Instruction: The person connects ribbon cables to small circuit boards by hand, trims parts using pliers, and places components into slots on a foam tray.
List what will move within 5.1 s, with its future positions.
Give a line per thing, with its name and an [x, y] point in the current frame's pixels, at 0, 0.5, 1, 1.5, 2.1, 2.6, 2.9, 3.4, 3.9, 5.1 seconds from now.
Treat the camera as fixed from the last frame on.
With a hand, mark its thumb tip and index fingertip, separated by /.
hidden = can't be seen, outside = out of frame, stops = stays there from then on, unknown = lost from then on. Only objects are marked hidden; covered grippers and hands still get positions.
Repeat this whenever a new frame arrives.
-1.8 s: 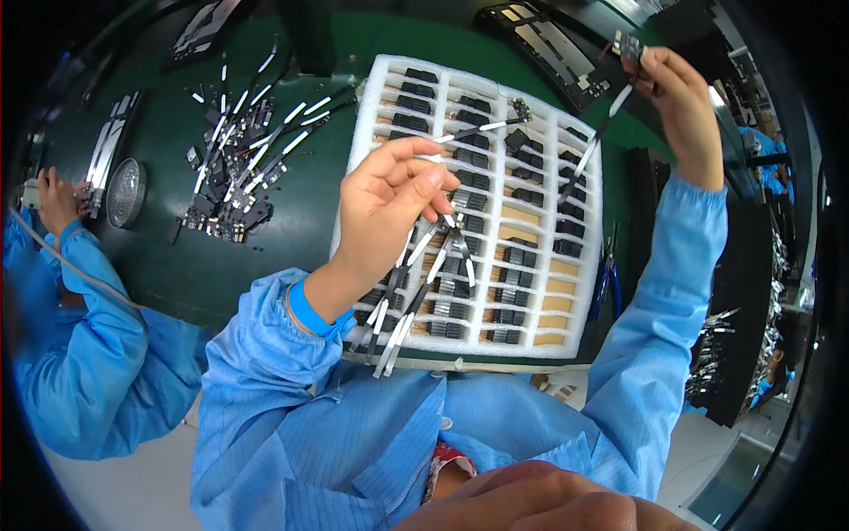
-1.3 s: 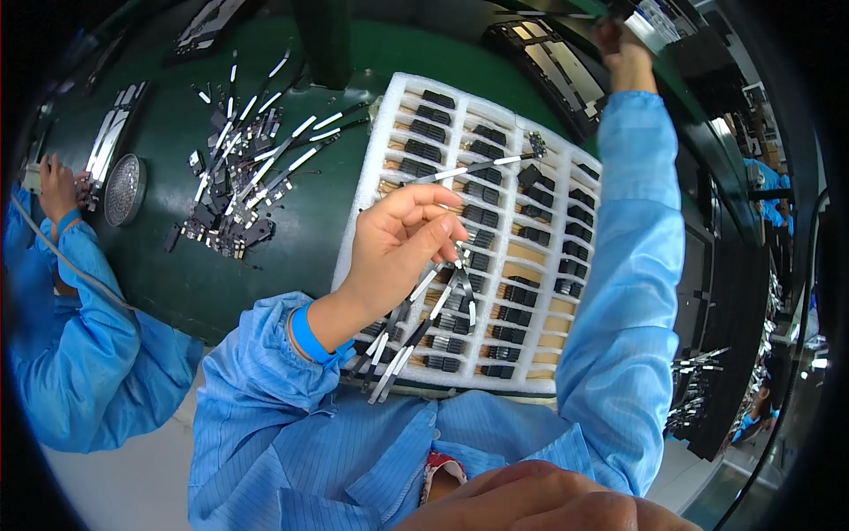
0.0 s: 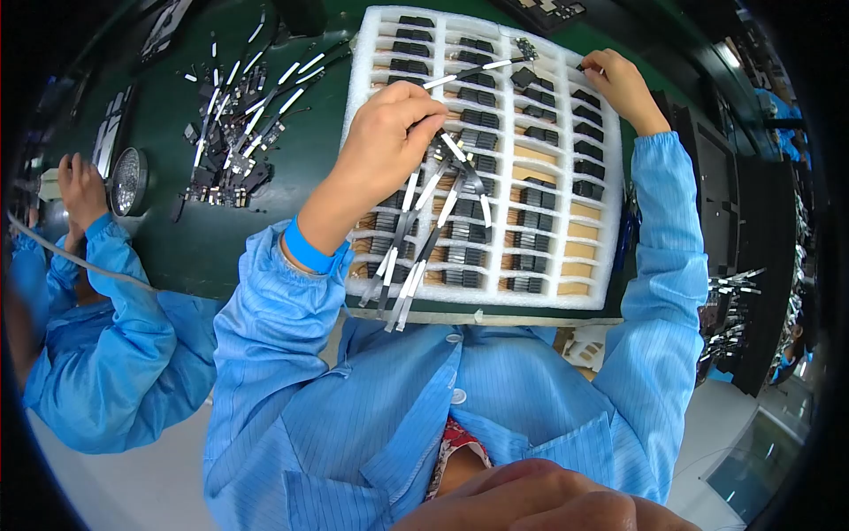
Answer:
small circuit board with ribbon cable: [436, 137] [423, 115] [422, 114] [451, 111] [460, 124] [460, 126] [461, 126] [463, 127] [459, 134] [458, 136]
small black module with wires: [585, 69] [585, 72] [589, 71] [528, 81] [506, 109] [513, 114] [505, 116] [503, 117] [506, 122] [510, 131]
left hand: [437, 117]/[440, 106] [427, 116]/[417, 97] [420, 116]/[414, 97] [444, 120]/[444, 100] [456, 128]/[461, 111] unknown
right hand: [591, 68]/[588, 62] [591, 71]/[587, 66] [591, 75]/[588, 64] [531, 90]/[516, 81] [485, 126]/[485, 115] [485, 130]/[485, 120] [484, 131]/[488, 119] [484, 133]/[489, 120] [485, 140]/[485, 140] [482, 140]/[481, 135]

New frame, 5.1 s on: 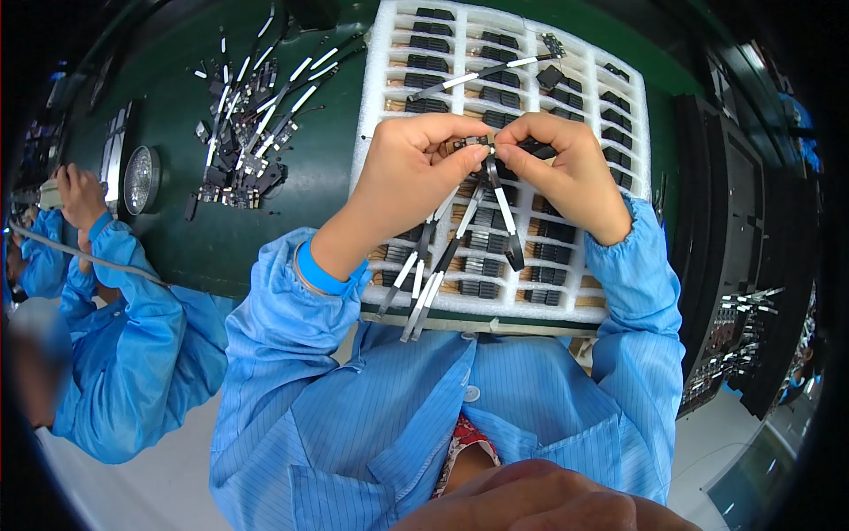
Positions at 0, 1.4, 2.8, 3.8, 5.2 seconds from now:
small circuit board with ribbon cable: [479, 143] [511, 155] [676, 32] hidden hidden
small black module with wires: hidden hidden [612, 60] [618, 81] [544, 161]
left hand: [481, 155]/[486, 131] [500, 169]/[502, 115] [471, 134]/[477, 120] [471, 163]/[473, 135] [482, 149]/[500, 127]
right hand: [504, 151]/[504, 144] [530, 144]/[523, 146] [678, 46]/[675, 41] [616, 72]/[612, 66] [516, 147]/[512, 137]

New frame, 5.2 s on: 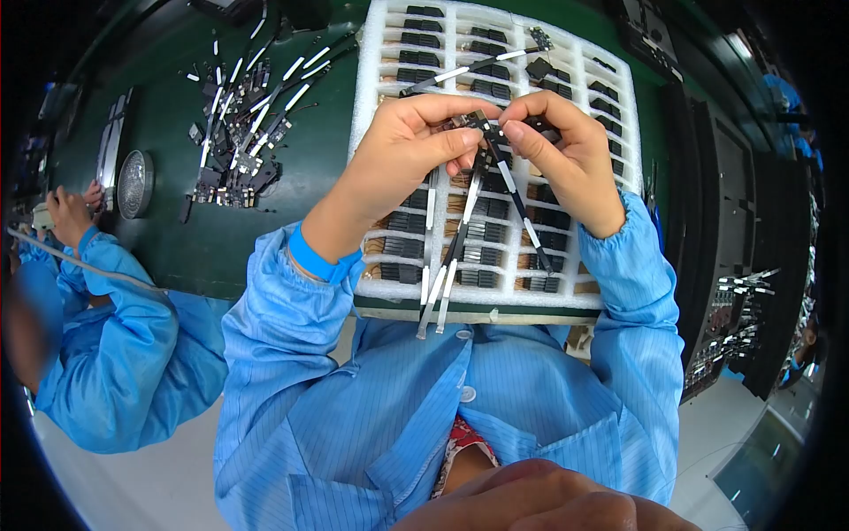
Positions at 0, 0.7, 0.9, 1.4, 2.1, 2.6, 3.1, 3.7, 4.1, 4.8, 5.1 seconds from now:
small circuit board with ribbon cable: [475, 125] [478, 126] [480, 128] [488, 138] [483, 134] [481, 145] [484, 142] [481, 143] [482, 142] [489, 148] outside
small black module with wires: [541, 129] [545, 127] [544, 130] [545, 135] [545, 142] [542, 157] [546, 150] [541, 153] [541, 153] [558, 70] [562, 39]
left hand: [477, 134]/[493, 113] [485, 137]/[489, 105] [483, 140]/[489, 108] [487, 154]/[500, 123] [489, 148]/[496, 121] [486, 157]/[498, 134] [492, 154]/[500, 130] [492, 155]/[499, 130] [490, 153]/[499, 131] [496, 155]/[498, 105] [365, 58]/[385, 43]
right hand: [510, 131]/[506, 123] [512, 132]/[512, 125] [515, 137]/[509, 134] [517, 142]/[513, 164] [509, 146]/[509, 148] [508, 157]/[511, 153] [511, 155]/[511, 153] [508, 155]/[510, 153] [510, 155]/[512, 149] [518, 138]/[513, 147] [574, 9]/[558, 8]

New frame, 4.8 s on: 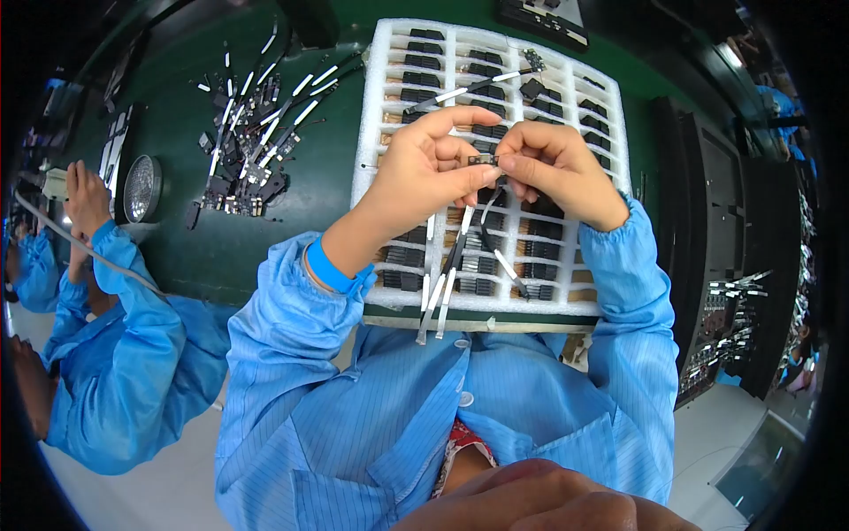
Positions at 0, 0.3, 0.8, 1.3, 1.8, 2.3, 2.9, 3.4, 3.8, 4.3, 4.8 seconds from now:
small circuit board with ribbon cable: [486, 162] [543, 17] [525, 61] stops
small circuit board with ribbon cable: hidden [467, 170] [467, 170] [467, 170] [474, 175] [471, 170] [475, 146] [489, 153] stops
small black module with wires: [547, 91] [552, 61] [521, 97] stops
small black module with wires: hidden hidden hidden [594, 90] [594, 79] [592, 83] [593, 83] [594, 82] [595, 86] [551, 151] [545, 165]
left hand: [491, 168]/[494, 123] [376, 78]/[393, 65] [425, 114]/[429, 102] [463, 160]/[465, 150] [468, 177]/[466, 165] [469, 172]/[467, 161] [472, 150]/[478, 140] [483, 156]/[491, 148] [481, 155]/[494, 152] [482, 161]/[491, 150] [487, 164]/[490, 153]
right hand: [511, 152]/[508, 161] [564, 32]/[549, 32] [585, 67]/[581, 60] [599, 94]/[595, 88] [594, 80]/[592, 72] [592, 82]/[592, 75] [593, 84]/[590, 73] [596, 86]/[593, 77] [595, 84]/[595, 79] [535, 154]/[526, 145] [518, 168]/[517, 159]

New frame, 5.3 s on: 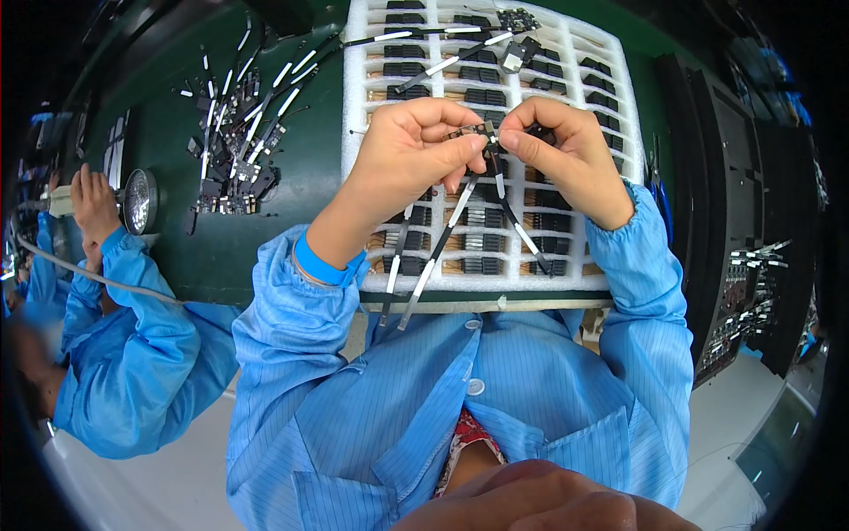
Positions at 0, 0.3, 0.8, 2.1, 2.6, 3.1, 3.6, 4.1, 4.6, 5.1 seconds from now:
small circuit board with ribbon cable: [480, 133] [478, 137] [480, 135] outside [518, 23] stops
small circuit board with ribbon cable: [475, 170] [475, 170] [475, 170] [475, 170] [475, 170] [475, 152] [471, 168] [470, 113] [474, 111] [468, 115]
small black module with wires: [540, 134] [538, 137] [537, 138] [509, 13] [483, 31] stops
small black module with wires: hidden hidden hidden hidden hidden [595, 42] [604, 29] [548, 91] [537, 115] [532, 120]
left hand: [478, 141]/[482, 126] [481, 145]/[484, 134] [480, 143]/[485, 133] [313, 61]/[346, 63] [441, 110]/[432, 97] [466, 159]/[471, 133] [466, 168]/[469, 155] [467, 127]/[471, 105] [467, 119]/[471, 95] [465, 120]/[475, 98]
right hand: [507, 141]/[505, 140] [506, 145]/[506, 144] [507, 147]/[505, 143] outside [581, 20]/[578, 19] [596, 38]/[594, 33] [602, 20]/[593, 15] [519, 89]/[504, 82] [504, 117]/[502, 103] [501, 122]/[503, 108]

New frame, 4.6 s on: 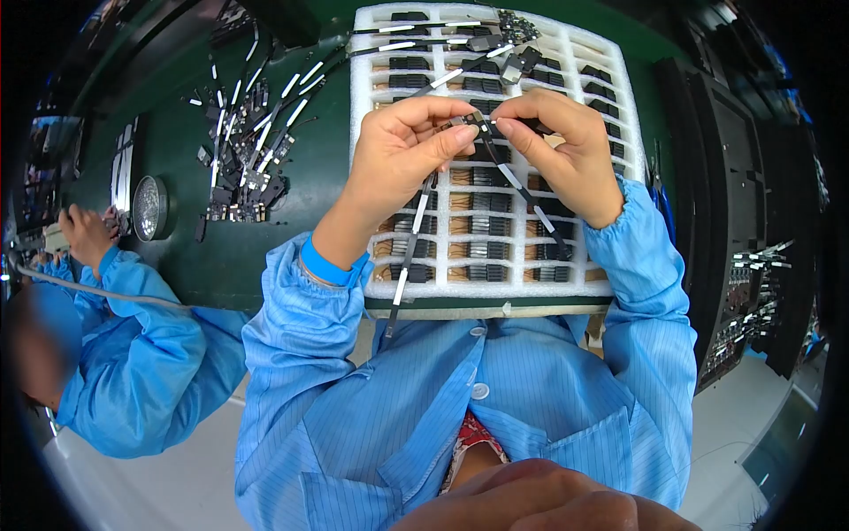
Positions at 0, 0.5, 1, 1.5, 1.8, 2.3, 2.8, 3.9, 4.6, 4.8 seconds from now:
small circuit board with ribbon cable: [476, 123] [472, 127] [475, 138] [476, 145] [477, 146] [475, 145] [475, 137] outside [522, 42] [522, 42]
small black module with wires: [537, 126] [532, 130] [527, 134] [527, 139] [528, 138] [528, 139] [531, 139] [528, 48] [535, 78] [535, 78]
left hand: [470, 131]/[474, 108] [467, 132]/[477, 110] [479, 144]/[487, 118] [481, 151]/[491, 129] [483, 154]/[493, 132] [479, 152]/[487, 130] [480, 143]/[487, 121] [384, 120]/[382, 104] [420, 175]/[421, 145] [423, 174]/[423, 148]
right hand: [505, 128]/[503, 115] [503, 133]/[504, 120] [501, 145]/[501, 153] [502, 153]/[501, 163] [503, 152]/[503, 163] [500, 152]/[504, 159] [502, 148]/[504, 149] [518, 4]/[504, 12] [611, 68]/[607, 62] [604, 68]/[602, 63]

